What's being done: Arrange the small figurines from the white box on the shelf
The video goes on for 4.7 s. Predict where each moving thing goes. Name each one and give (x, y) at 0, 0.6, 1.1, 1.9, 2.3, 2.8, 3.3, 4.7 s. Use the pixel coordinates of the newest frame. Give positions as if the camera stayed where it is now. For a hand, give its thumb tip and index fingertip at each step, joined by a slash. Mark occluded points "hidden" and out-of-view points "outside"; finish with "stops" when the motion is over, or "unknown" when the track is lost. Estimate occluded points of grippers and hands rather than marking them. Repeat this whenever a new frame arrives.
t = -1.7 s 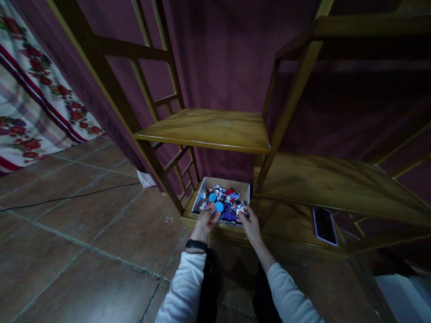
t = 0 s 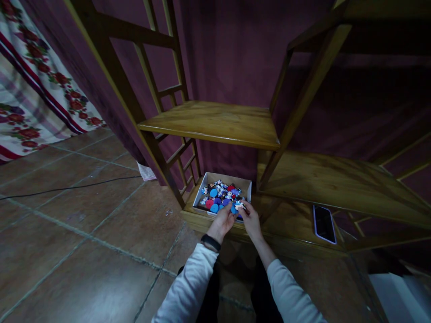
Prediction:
left hand: (232, 202)/(234, 202) (231, 204)/(233, 204) (235, 208)/(233, 206) (239, 210)/(236, 206) (238, 210)/(235, 207) (237, 211)/(234, 208) (234, 209)/(232, 207) (231, 212)/(229, 210)

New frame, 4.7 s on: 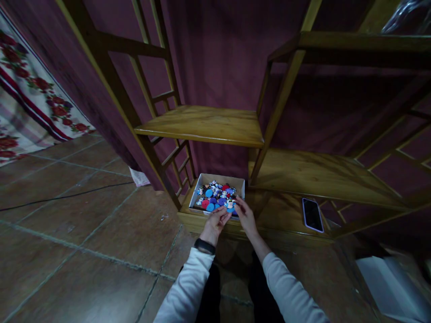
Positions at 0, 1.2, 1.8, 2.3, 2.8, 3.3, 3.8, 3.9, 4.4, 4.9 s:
small white and black figurine: (231, 204) (240, 234) (243, 236) (243, 235) stops
round blue figurine base: (230, 209) (240, 240) (237, 236) (238, 235) (238, 238) stops
left hand: (226, 210)/(224, 208) (238, 239)/(237, 234) (238, 242)/(232, 230) (237, 239)/(233, 233) (237, 238)/(234, 234) (236, 238)/(234, 230) (240, 243)/(238, 231) (240, 244)/(238, 231) (242, 245)/(238, 233) (239, 240)/(237, 231)
right hand: (235, 207)/(235, 198) (248, 241)/(244, 235) (242, 243)/(241, 232) (242, 240)/(241, 234) (241, 240)/(241, 235) (239, 245)/(239, 227) (243, 246)/(241, 230) (244, 247)/(241, 230) (246, 247)/(242, 232) (247, 244)/(245, 230)

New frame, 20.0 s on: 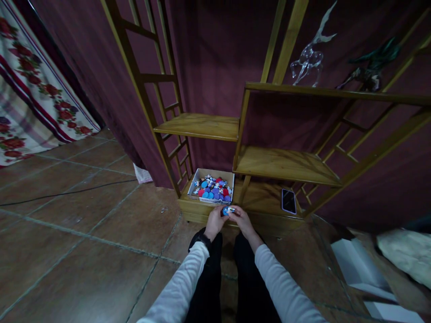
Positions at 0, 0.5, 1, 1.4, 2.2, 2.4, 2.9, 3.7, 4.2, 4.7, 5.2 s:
small white and black figurine: (230, 209) (235, 211) (235, 211) (232, 208) (250, 201) (250, 202) (251, 210) (252, 203) (254, 190) (261, 174) (253, 159)
round blue figurine base: (226, 212) (226, 211) (227, 211) (228, 211) (248, 205) (247, 205) (246, 213) (246, 206) (251, 194) (258, 176) (250, 162)
left hand: (228, 216)/(228, 206) (228, 215)/(231, 205) (228, 215)/(232, 205) (233, 216)/(232, 210) (251, 207)/(249, 204) (251, 210)/(247, 202) (245, 219)/(245, 206) (249, 214)/(248, 202) (258, 200)/(250, 191) (262, 182)/(252, 176) (251, 182)/(246, 179)
right hand: (230, 213)/(229, 207) (231, 214)/(232, 208) (232, 214)/(233, 208) (234, 212)/(232, 207) (253, 207)/(251, 201) (254, 208)/(251, 202) (251, 217)/(250, 208) (253, 208)/(251, 202) (256, 197)/(254, 190) (260, 178)/(260, 173) (251, 161)/(251, 158)

